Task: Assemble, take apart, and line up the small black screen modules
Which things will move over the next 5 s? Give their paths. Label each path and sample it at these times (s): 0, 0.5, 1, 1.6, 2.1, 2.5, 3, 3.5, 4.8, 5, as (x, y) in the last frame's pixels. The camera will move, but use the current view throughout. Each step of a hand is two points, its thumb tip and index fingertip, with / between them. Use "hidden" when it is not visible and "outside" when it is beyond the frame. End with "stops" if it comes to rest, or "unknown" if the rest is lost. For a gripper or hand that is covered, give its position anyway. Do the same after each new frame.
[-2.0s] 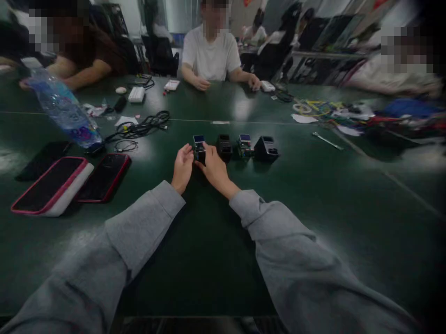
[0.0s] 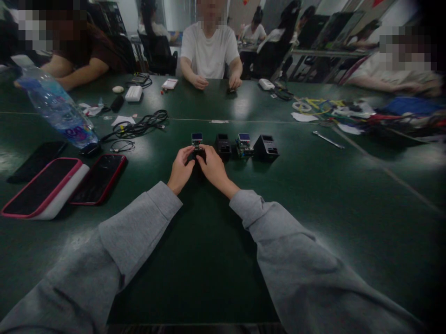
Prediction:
green circuit board with small screen: (197, 144) (201, 143) (200, 142) (200, 143) (200, 144) (200, 144) (200, 144) (200, 144) (186, 142) (186, 142)
black plastic module case: (223, 145) (223, 145) (223, 145) (223, 145) (223, 145) (223, 145) (223, 145) (223, 145) (208, 145) (209, 145)
left hand: (194, 162)/(194, 147) (199, 165)/(199, 145) (199, 166)/(199, 145) (199, 164)/(198, 145) (198, 164)/(198, 146) (198, 164)/(198, 146) (198, 164)/(198, 146) (196, 161)/(196, 144) (187, 155)/(192, 147) (188, 155)/(192, 148)
right hand: (200, 156)/(197, 147) (202, 156)/(200, 146) (207, 152)/(202, 142) (222, 160)/(218, 149) (240, 154)/(239, 145) (243, 155)/(241, 147) (242, 156)/(241, 146) (234, 154)/(232, 144) (211, 156)/(207, 144) (210, 156)/(207, 143)

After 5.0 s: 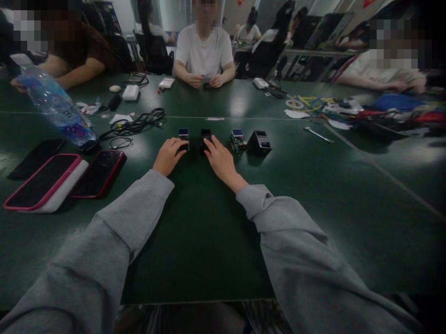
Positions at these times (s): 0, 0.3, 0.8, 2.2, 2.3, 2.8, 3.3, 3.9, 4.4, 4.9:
green circuit board with small screen: (238, 140) (238, 140) (231, 139) stops
black plastic module case: (259, 143) (259, 143) (259, 143) (248, 141) (248, 141) (248, 141) (248, 141) (248, 141) (247, 144) (249, 140)
left hand: (185, 151)/(189, 143) (178, 139)/(178, 135) (168, 136)/(169, 135) (174, 139)/(177, 138) (174, 138)/(177, 141) (194, 157)/(185, 166) stops
right hand: (206, 151)/(203, 139) (233, 141)/(233, 129) (227, 149)/(232, 135) (257, 138)/(260, 132) (263, 137)/(264, 132) (259, 138)/(261, 133) (250, 141)/(254, 137) (246, 146)/(252, 138) (263, 137)/(256, 140) (257, 142)/(255, 138)

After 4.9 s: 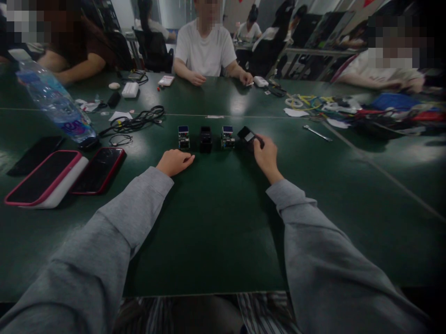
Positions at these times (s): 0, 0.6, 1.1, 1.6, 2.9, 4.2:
black plastic module case: (248, 138) (244, 141) (291, 164) (411, 222) stops
right hand: (256, 140)/(254, 136) (244, 145)/(250, 136) unknown

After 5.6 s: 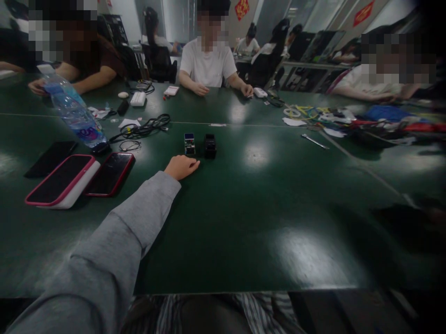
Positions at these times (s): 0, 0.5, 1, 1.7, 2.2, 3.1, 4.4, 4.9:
green circuit board with small screen: hidden hidden hidden (213, 172) (215, 175) (206, 181) stops
black plastic module case: (404, 225) hidden hidden (212, 180) (213, 181) (207, 187) stops

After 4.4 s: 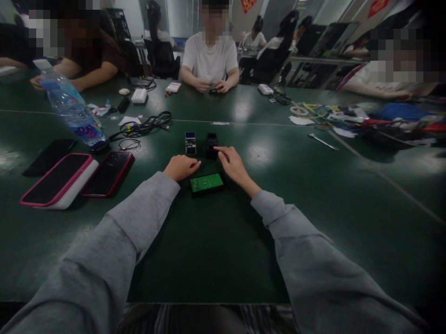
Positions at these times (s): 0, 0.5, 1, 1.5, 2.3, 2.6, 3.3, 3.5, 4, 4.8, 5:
green circuit board with small screen: (190, 143) (190, 143) (190, 143) (190, 143) (190, 143) (190, 143) (190, 143) (190, 143) (190, 143) (205, 149) (211, 152)
black plastic module case: (211, 145) (217, 150) (219, 150) (220, 150) (223, 150) (243, 167) (424, 239) stops
left hand: (200, 163)/(193, 169) (201, 163)/(193, 168) (200, 163)/(192, 169) (201, 163)/(193, 169) (200, 163)/(193, 169) (200, 163)/(192, 169) (200, 162)/(191, 169) (189, 147)/(187, 157) (183, 149)/(184, 145) (193, 156)/(202, 153) (191, 155)/(198, 154)
right hand: (220, 151)/(214, 148) (219, 153)/(227, 152) (224, 148)/(227, 148) (227, 147)/(227, 149) (224, 151)/(231, 144) (250, 173)/(253, 163) unknown

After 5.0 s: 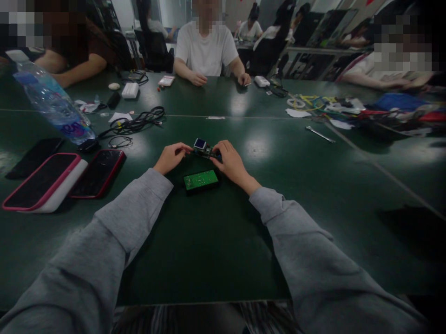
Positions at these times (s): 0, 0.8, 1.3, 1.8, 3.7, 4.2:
green circuit board with small screen: (205, 148) (211, 150) (214, 150) (218, 149) (328, 169) (218, 153)
black plastic module case: (413, 228) (413, 228) (413, 228) (413, 228) (326, 180) (215, 160)
right hand: (211, 158)/(211, 151) (215, 149)/(216, 151) (213, 153)/(215, 147) (229, 140)/(223, 146) (315, 168)/(318, 156) (221, 158)/(220, 148)

